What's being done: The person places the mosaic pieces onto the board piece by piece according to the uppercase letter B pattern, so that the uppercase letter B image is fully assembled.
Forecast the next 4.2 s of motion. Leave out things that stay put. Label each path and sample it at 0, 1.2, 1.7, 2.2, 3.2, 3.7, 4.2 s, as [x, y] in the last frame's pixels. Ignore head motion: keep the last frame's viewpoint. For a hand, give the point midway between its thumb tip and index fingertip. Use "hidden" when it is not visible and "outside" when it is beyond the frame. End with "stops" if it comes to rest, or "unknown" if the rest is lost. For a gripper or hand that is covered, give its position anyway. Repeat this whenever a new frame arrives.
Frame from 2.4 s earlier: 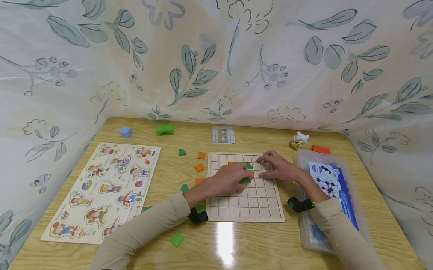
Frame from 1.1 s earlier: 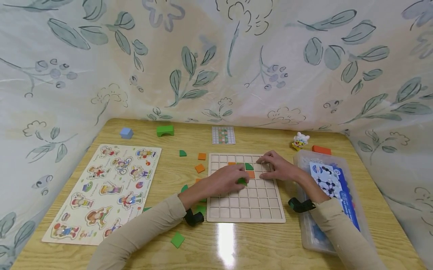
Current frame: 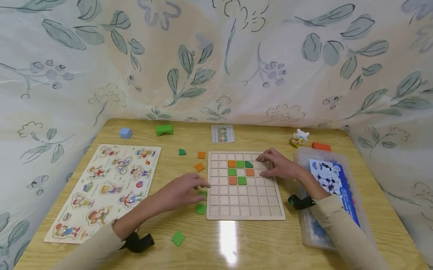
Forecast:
left hand: [209, 196] [159, 211] [158, 214] [155, 215] [150, 215] [154, 211] [157, 215]

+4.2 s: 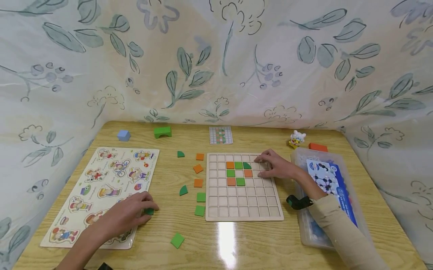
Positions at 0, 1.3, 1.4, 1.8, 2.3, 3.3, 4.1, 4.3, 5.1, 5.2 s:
dark green quarter-circle tile: [149, 211] [150, 205] [151, 204] [156, 200] [169, 195] [210, 197] [249, 180] stops
left hand: [155, 216] [158, 208] [159, 207] [163, 203] [174, 197] [216, 199] [255, 186] stops

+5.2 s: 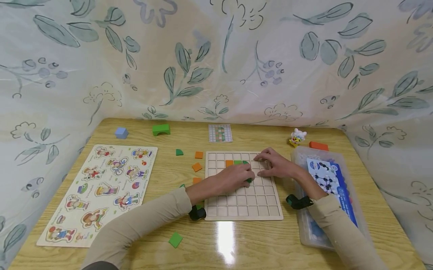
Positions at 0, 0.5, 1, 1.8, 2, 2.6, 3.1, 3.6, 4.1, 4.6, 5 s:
light green square tile: [200, 196] [200, 196] [200, 196] [200, 196] [200, 196] [200, 196] [200, 196] [200, 198] [204, 192] [230, 190] [231, 190]
left hand: [253, 186] [238, 181] [194, 171] [202, 174] [203, 175] [199, 182] [204, 197] [203, 202] [207, 197] [234, 193] [234, 192]

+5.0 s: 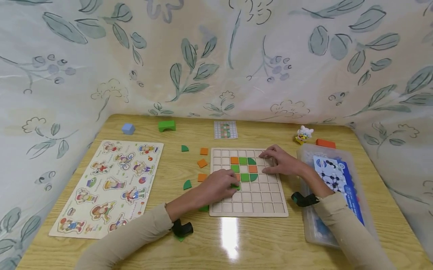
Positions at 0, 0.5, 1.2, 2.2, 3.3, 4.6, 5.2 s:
orange square tile: [202, 164] [202, 164] hidden [202, 164] [203, 164] [225, 183] [232, 191]
left hand: [239, 189] [241, 191] [225, 175] [203, 165] [207, 167] [232, 187] [237, 194]

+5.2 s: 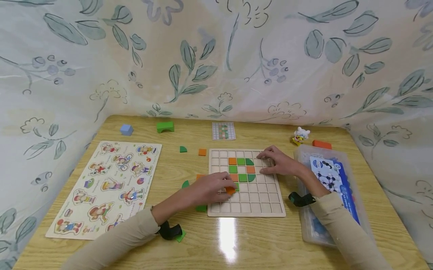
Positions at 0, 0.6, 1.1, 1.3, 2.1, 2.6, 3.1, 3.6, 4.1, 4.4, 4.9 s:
orange square tile: [230, 191] [235, 198] [235, 198] [235, 199] [235, 198] stops
left hand: [235, 194] [240, 203] [239, 203] [240, 202] [240, 202] [241, 202] [238, 202] [218, 190] [199, 196] [202, 210] [201, 212]

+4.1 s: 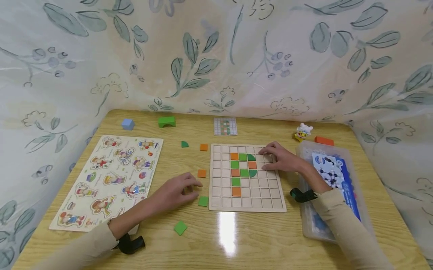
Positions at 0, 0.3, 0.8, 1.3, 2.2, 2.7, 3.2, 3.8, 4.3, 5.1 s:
light green square tile: [203, 201] [203, 201] [203, 202] [201, 199] [217, 203] [235, 205] [239, 203] stops
left hand: [201, 192] [204, 205] [202, 207] [204, 200] [220, 206] [239, 209] [242, 206] [245, 206] [243, 207] [242, 209]

